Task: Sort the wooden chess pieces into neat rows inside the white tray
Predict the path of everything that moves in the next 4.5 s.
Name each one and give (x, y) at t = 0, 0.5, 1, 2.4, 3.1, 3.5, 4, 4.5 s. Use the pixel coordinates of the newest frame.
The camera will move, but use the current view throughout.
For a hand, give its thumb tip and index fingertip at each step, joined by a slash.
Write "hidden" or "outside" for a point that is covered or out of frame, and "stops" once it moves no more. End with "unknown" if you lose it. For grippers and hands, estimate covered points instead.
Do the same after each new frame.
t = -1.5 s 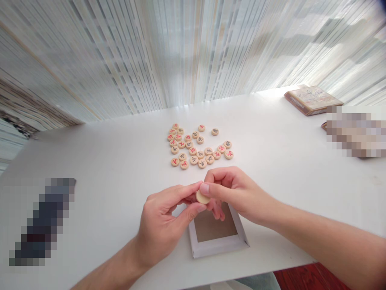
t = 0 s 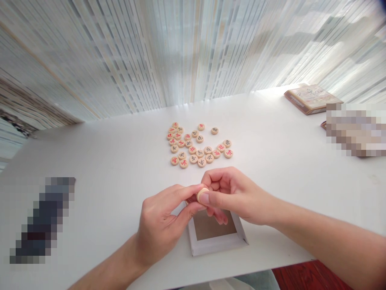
wooden chess piece with red 士: (203, 196) (202, 192) (197, 187) (221, 192) (213, 198) (213, 196) stops
left hand: (201, 202)/(211, 190) (198, 201)/(204, 188) (198, 191)/(196, 180) (181, 174)/(184, 177) (185, 175)/(187, 178) stops
right hand: (193, 209)/(207, 203) (192, 212)/(202, 201) (203, 193)/(188, 188) (223, 196)/(221, 196) (217, 201)/(214, 198) (215, 198)/(217, 199) (213, 195)/(215, 196) (217, 195)/(217, 195)

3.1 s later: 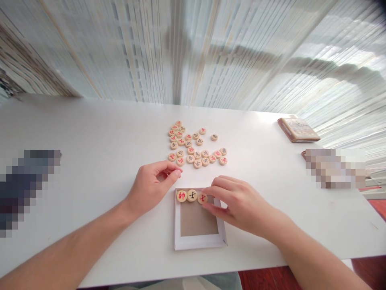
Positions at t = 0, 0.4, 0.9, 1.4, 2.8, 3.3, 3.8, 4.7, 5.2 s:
wooden chess piece with red 士: (181, 143) (181, 143) (181, 143) (181, 143) (180, 141) (182, 148) (181, 170) (180, 174) (180, 176)
left hand: (181, 171)/(181, 175) (182, 171)/(182, 176) (182, 172)/(182, 176) (181, 172)/(181, 177) (161, 155)/(163, 154) (164, 154)/(168, 156) (178, 170)/(183, 173) (182, 179)/(183, 167) (182, 177)/(185, 174)
right hand: (206, 201)/(203, 198) (205, 198)/(206, 200) (204, 195)/(204, 197) (208, 196)/(207, 197) (185, 142)/(185, 143) (180, 152)/(184, 150) (176, 177)/(186, 176) (177, 178)/(181, 174) (175, 183)/(176, 178)

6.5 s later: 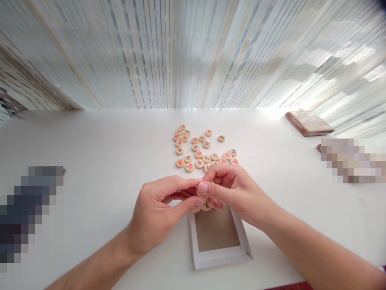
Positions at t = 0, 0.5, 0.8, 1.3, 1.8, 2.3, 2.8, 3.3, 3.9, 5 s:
wooden chess piece with red 士: (202, 192) (203, 189) (202, 190) (197, 180) (196, 181) (197, 184) (200, 188) (201, 193) (202, 193) (195, 185)
left hand: (203, 199)/(211, 185) (200, 198)/(209, 182) (202, 200)/(208, 183) (193, 186)/(199, 178) (192, 186)/(199, 180) (191, 187)/(199, 183) (191, 191)/(200, 186) (188, 195)/(205, 189) (189, 197)/(205, 191) (200, 190)/(194, 179)
right hand: (194, 196)/(205, 196) (196, 207)/(203, 194) (196, 204)/(205, 196) (195, 195)/(190, 181) (204, 185)/(197, 182) (209, 190)/(195, 188) (214, 197)/(200, 195) (212, 200)/(201, 202) (215, 200)/(203, 202) (195, 198)/(180, 183)

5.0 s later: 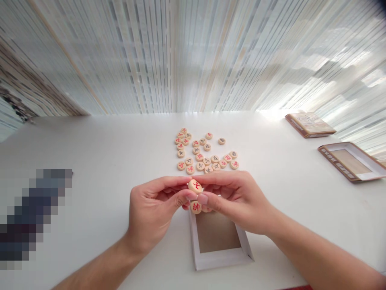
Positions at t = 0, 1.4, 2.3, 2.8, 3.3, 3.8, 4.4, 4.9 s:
wooden chess piece with red 士: (195, 187) (201, 192) (200, 192) (196, 192) (196, 184) (235, 196) (219, 203) (218, 204)
left hand: (200, 192)/(194, 181) (203, 201)/(205, 187) (205, 203)/(201, 188) (199, 199)/(196, 196) (195, 184)/(199, 187) (185, 180)/(194, 186) (188, 182)/(195, 187) (184, 179)/(192, 184)
right hand: (195, 199)/(181, 185) (197, 212)/(200, 196) (200, 199)/(199, 190) (198, 206)/(200, 198) (201, 193)/(194, 185) (236, 204)/(235, 198) (223, 209)/(219, 204) (228, 198)/(226, 191)

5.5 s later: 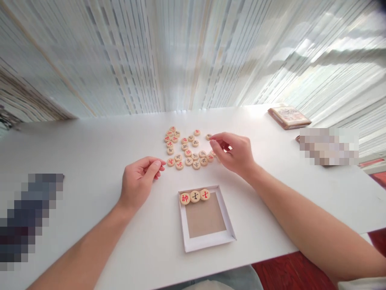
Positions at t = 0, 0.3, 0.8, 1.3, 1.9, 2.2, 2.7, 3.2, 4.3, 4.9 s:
left hand: (160, 162)/(165, 167) (158, 159)/(163, 163) (168, 153)/(171, 156) (159, 156)/(161, 157) (168, 163)/(169, 157) (170, 165)/(171, 158) (170, 165)/(171, 159) (171, 169)/(169, 167) (170, 167)/(171, 161) (170, 166)/(171, 162)
right hand: (214, 143)/(210, 145) (213, 144)/(210, 150) (213, 144)/(210, 149) (215, 142)/(213, 147) (215, 142)/(213, 148) (214, 143)/(212, 148) (214, 144)/(212, 149) (213, 143)/(212, 149) (205, 155)/(200, 153) (208, 150)/(202, 148)

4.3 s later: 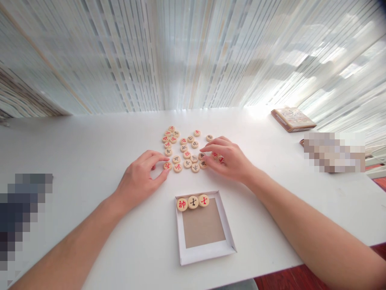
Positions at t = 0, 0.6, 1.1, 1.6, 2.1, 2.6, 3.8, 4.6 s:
wooden chess piece with black 象: (209, 138) (209, 138) (209, 139) (212, 149) (212, 144) (184, 185) (190, 182) (189, 185)
left hand: (167, 170)/(168, 164) (167, 169)/(169, 164) (166, 168)/(167, 161) (166, 169)/(167, 162) (167, 165)/(166, 158) (188, 190)/(188, 181) (187, 188)/(190, 178) (190, 192)/(192, 179)
right hand: (205, 158)/(199, 156) (208, 153)/(202, 151) (216, 142)/(207, 137) (212, 148)/(210, 150) (207, 146)/(206, 145) (183, 194)/(175, 187) (182, 195)/(183, 182) (187, 189)/(185, 191)

